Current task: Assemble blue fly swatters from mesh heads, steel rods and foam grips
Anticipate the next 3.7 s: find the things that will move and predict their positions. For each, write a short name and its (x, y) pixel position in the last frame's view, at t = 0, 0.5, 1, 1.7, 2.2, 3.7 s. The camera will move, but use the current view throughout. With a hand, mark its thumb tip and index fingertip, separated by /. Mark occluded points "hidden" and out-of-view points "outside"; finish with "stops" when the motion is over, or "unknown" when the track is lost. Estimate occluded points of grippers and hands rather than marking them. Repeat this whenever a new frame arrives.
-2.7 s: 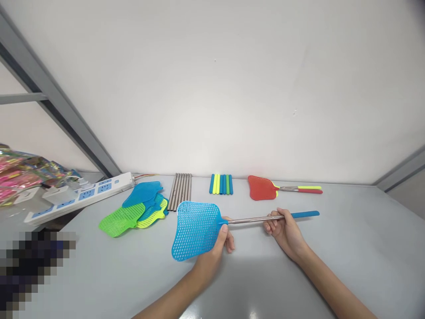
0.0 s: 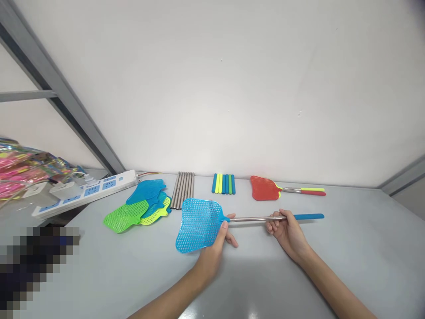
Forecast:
assembled blue fly swatter: (239, 219) (235, 220) (238, 225) (241, 230) (242, 233) (243, 236)
left hand: (226, 224)/(236, 225) (221, 220)/(227, 209) (224, 226)/(231, 215) (230, 230)/(237, 218) (231, 234)/(236, 220) (236, 238)/(250, 234)
right hand: (280, 209)/(283, 226) (277, 214)/(282, 237) (271, 220)/(282, 244) (268, 222)/(276, 250) (266, 225)/(270, 255) (259, 226)/(252, 260)

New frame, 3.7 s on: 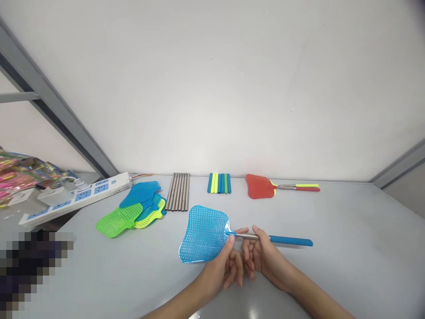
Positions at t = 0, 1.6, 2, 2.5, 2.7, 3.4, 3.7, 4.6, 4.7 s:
assembled blue fly swatter: (239, 235) (241, 231) (241, 231) (241, 234) (242, 234) (244, 225) (255, 217) (254, 224) (254, 224)
left hand: (232, 237)/(247, 233) (228, 228)/(239, 228) (229, 228)/(239, 228) (236, 233)/(252, 247) (234, 235)/(248, 246) (227, 224)/(235, 223) (219, 217)/(223, 210) (214, 214)/(229, 214) (213, 213)/(228, 212)
right hand: (255, 225)/(248, 259) (253, 226)/(251, 248) (251, 227)/(249, 246) (252, 230)/(259, 255) (252, 230)/(260, 254) (259, 222)/(268, 241) (273, 210)/(278, 231) (278, 210)/(289, 229) (277, 211)/(289, 231)

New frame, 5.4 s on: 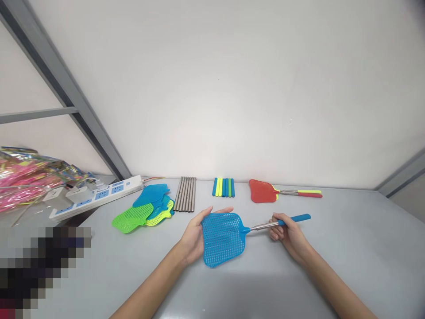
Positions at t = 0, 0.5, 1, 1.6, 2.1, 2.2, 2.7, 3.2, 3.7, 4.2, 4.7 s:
assembled blue fly swatter: (255, 229) (258, 230) (256, 225) (259, 230) (260, 226) (258, 226) (255, 223) (253, 222) (249, 220) (244, 214) (262, 203)
left hand: (214, 208)/(232, 209) (214, 209)/(244, 219) (222, 218)/(234, 217) (232, 231)/(239, 229) (232, 228)/(238, 223) (231, 227)/(236, 221) (227, 222)/(232, 220) (225, 219)/(232, 219) (219, 214)/(226, 212) (209, 207)/(220, 206) (210, 208)/(219, 204)
right hand: (275, 213)/(284, 231) (277, 211)/(285, 228) (279, 211)/(282, 234) (280, 210)/(280, 238) (299, 204)/(294, 213) (302, 204)/(300, 212) (297, 205)/(297, 213) (298, 202)/(292, 210) (292, 203)/(283, 210) (281, 208)/(274, 206) (300, 203)/(292, 202)

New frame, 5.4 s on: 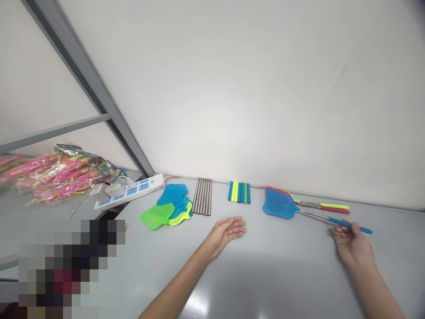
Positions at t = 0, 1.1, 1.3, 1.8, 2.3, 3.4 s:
steel rod: (211, 198) (211, 198) (211, 198) (211, 198) (211, 198) (221, 200)
left hand: (233, 218)/(242, 218) (233, 218)/(243, 220) (232, 219)/(237, 213) (225, 217)/(228, 209) (224, 217)/(226, 208) (233, 231)/(227, 214)
right hand: (351, 225)/(347, 222) (313, 212)/(311, 208) (310, 215)/(308, 210) (305, 219)/(304, 213) stops

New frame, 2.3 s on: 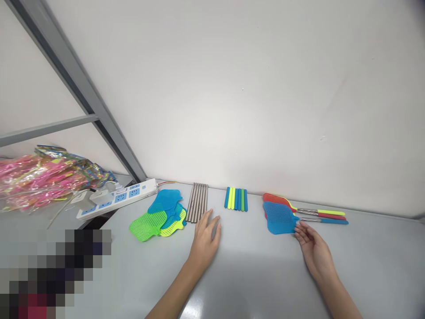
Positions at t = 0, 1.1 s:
steel rod: (207, 202) (217, 208)
left hand: (221, 228)/(223, 218) (230, 243)/(224, 224)

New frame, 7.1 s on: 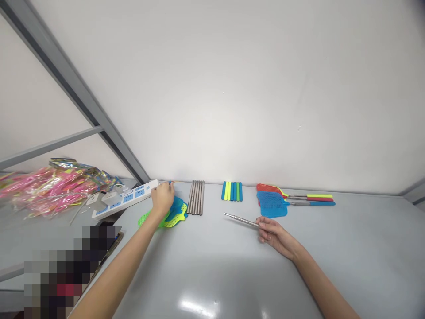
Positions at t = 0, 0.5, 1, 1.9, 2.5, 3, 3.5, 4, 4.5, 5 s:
steel rod: (248, 222) (249, 224) (262, 212) (261, 217) (259, 217) (259, 220) (259, 224) (256, 226) stops
blue mesh swatter head: (167, 191) (173, 209) (223, 254) (232, 258) (233, 253) (232, 258) (227, 275) (230, 282) (230, 282) (228, 286)
left hand: (174, 184)/(171, 189) (166, 184)/(167, 195) (229, 221)/(225, 233) (237, 231)/(237, 238) (239, 233)/(232, 242) (240, 236)/(232, 246) (244, 252)/(237, 256) (247, 259)/(240, 261) (247, 256)/(238, 262) (246, 256)/(236, 263)
right hand: (261, 223)/(258, 223) (266, 225)/(257, 221) (277, 211)/(272, 209) (274, 209)/(265, 212) (270, 210)/(261, 214) (269, 210)/(262, 216) (266, 210)/(260, 221) (259, 211)/(255, 223) (258, 213)/(254, 224) (257, 214)/(253, 225)

